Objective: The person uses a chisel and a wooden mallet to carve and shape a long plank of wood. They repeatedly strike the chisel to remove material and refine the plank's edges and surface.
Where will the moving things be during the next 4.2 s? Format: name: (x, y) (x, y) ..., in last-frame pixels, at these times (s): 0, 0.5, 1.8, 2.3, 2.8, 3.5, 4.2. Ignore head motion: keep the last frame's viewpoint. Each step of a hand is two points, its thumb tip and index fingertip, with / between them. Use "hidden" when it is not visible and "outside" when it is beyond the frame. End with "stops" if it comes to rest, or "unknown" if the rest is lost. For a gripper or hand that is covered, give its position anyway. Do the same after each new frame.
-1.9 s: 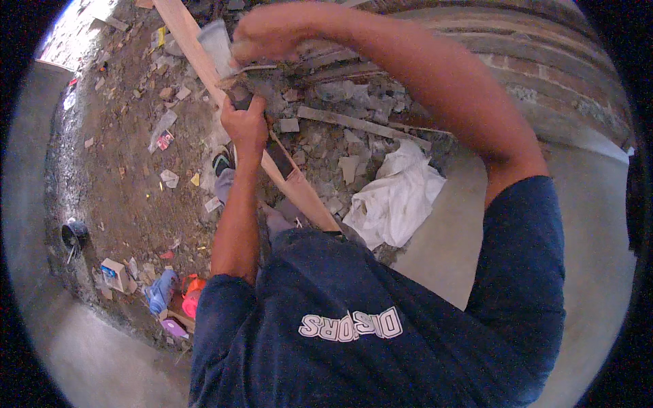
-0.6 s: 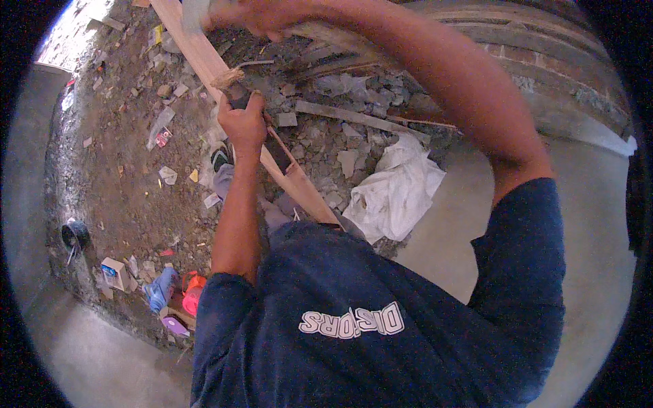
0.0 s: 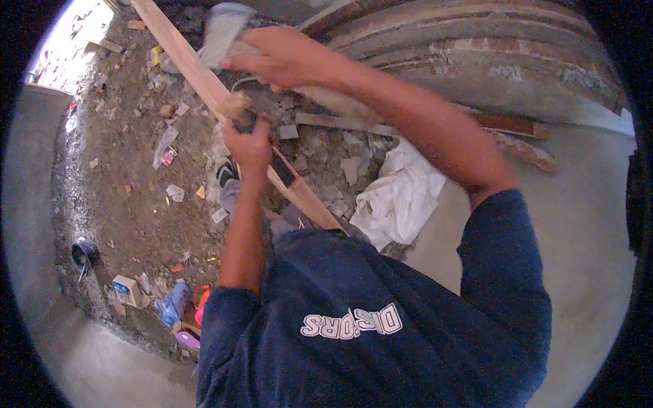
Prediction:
chisel with a mushroomed wooden handle: (261, 143) (174, 179) (236, 158) (272, 153) (214, 159) (236, 155) (235, 107)
hatchet with a wooden handle: (250, 56) (316, 171) (358, 196) (362, 195) (315, 193) (356, 175) (365, 169)
left hand: (268, 118)/(256, 109) (154, 155)/(156, 156) (254, 154)/(239, 148) (272, 121)/(267, 121) (205, 121)/(201, 128) (245, 135)/(240, 138) (231, 62)/(223, 67)
right hand: (236, 77)/(244, 64) (308, 187)/(309, 164) (335, 202)/(345, 191) (348, 194)/(352, 189) (308, 197)/(308, 182) (341, 177)/(345, 172) (351, 160)/(355, 159)

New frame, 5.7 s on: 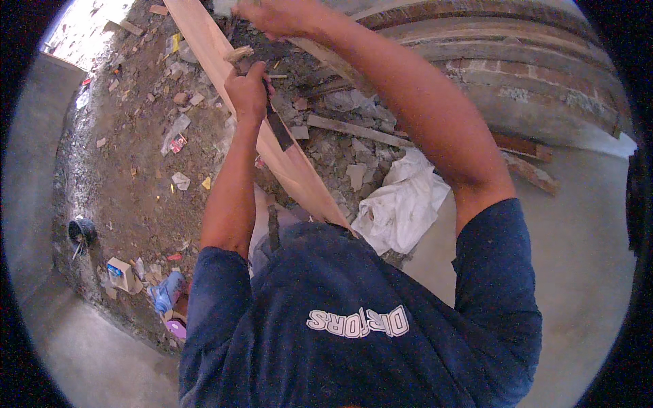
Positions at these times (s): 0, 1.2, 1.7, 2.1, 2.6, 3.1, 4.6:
chisel with a mushroomed wooden handle: (265, 104) (278, 117) (276, 122) (275, 92) (215, 92) (187, 73) (321, 107)
hatchet with a wooden handle: (255, 18) (260, 46) (354, 69) (389, 189) (331, 201) (258, 156) (328, 218)
left hand: (266, 65)/(263, 70) (272, 77)/(267, 74) (271, 88)/(269, 90) (280, 51)/(276, 48) (226, 103)/(220, 89) (205, 55)/(202, 55) (354, 101)/(347, 100)
right hand: (248, 36)/(252, 30) (248, 56)/(263, 51) (330, 64)/(331, 64) (373, 184)/(377, 180) (311, 194)/(328, 183) (247, 149)/(261, 142) (317, 207)/(326, 206)

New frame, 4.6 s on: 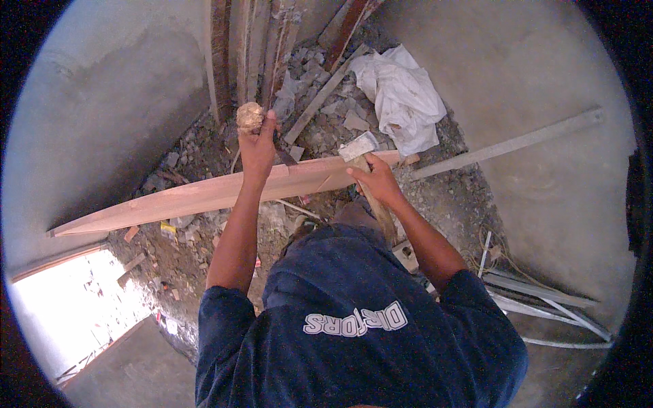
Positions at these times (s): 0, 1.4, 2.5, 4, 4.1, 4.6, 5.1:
chisel with a mushroomed wooden handle: (267, 138) (282, 130) (284, 136) (288, 137) (289, 133) (287, 133) (292, 129)
hatchet with a wooden handle: (363, 166) (363, 170) (334, 107) (323, 99) stops
left hand: (271, 112)/(270, 116) (298, 123)/(282, 109) (301, 135)/(284, 122) (304, 129)/(288, 115) (304, 126)/(288, 112) (304, 125)/(288, 111) (308, 128)/(293, 112)
right hand: (349, 172)/(353, 164) (348, 175)/(351, 169) (312, 128)/(317, 107) (311, 114)/(315, 94) stops

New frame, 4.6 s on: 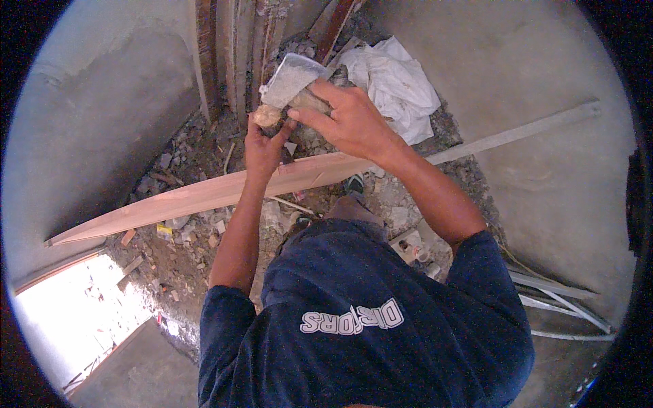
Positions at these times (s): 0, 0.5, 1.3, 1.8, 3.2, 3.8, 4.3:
chisel with a mushroomed wooden handle: (274, 134) (280, 129) (287, 128) (293, 133) (290, 130) (296, 127) (301, 124)
hatchet with a wooden handle: (308, 99) (308, 94) (359, 101) (312, 110) (357, 113) (358, 113) (354, 104)
left hand: (292, 124)/(275, 111) (296, 128)/(280, 112) (302, 122)/(293, 111) (310, 126)/(302, 113) (305, 123)/(294, 114) (312, 121)/(302, 111) (320, 122)/(310, 108)
right hand: (299, 114)/(303, 98) (297, 111)/(305, 96) (347, 112)/(350, 97) (318, 127)/(324, 110) (348, 125)/(351, 115) (348, 126)/(350, 114) (346, 117)/(349, 104)

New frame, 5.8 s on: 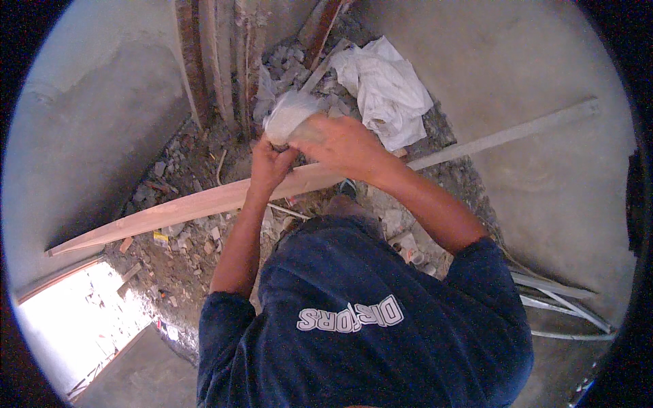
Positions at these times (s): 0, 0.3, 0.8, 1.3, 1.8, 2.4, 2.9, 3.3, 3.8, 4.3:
chisel with a mushroomed wooden handle: (279, 148) (280, 149) (193, 192) (213, 258) (252, 280) (270, 292) (292, 288) (314, 244) (284, 225) (279, 230)
hatchet with a wooden handle: (302, 126) (301, 133) (354, 151) (342, 227) (337, 227) (330, 226) (321, 209) stops
left hand: (296, 145)/(291, 132) (296, 151)/(293, 135) (179, 182)/(176, 179) (224, 250)/(217, 246) (259, 273)/(247, 270) (275, 285)/(264, 283) (292, 295)/(287, 278) (276, 271)/(281, 253) (270, 196)/(246, 167) (274, 204)/(248, 175)
right hand: (300, 141)/(307, 125) (297, 146)/(310, 135) (343, 170)/(352, 145) (330, 246)/(336, 224) (323, 246)/(323, 230) (335, 238)/(337, 228) (296, 259)/(290, 271) (308, 238)/(304, 237) (281, 213)/(278, 219) (276, 214)/(273, 222)

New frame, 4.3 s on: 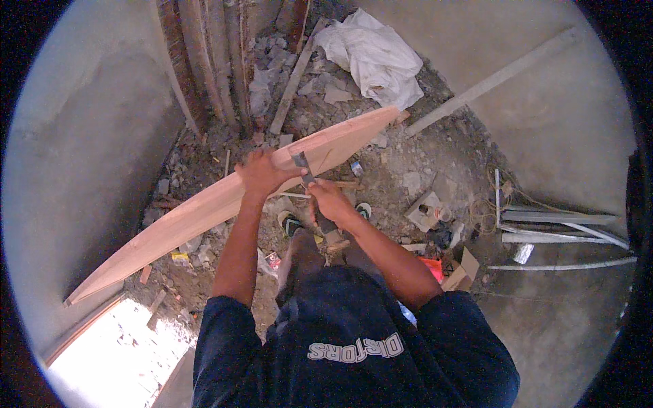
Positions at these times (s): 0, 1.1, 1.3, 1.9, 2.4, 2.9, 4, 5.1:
chisel with a mushroomed wooden handle: (317, 201) (319, 202) (318, 205) (317, 206) (320, 203) (324, 199) (322, 204) (332, 197)
right hand: (311, 184)/(308, 195) (312, 190)/(321, 182) (304, 193)/(313, 183) (308, 182)/(306, 191) (303, 180)/(306, 193) (302, 177)/(310, 190) (307, 178)/(312, 196) (311, 170)/(319, 188)

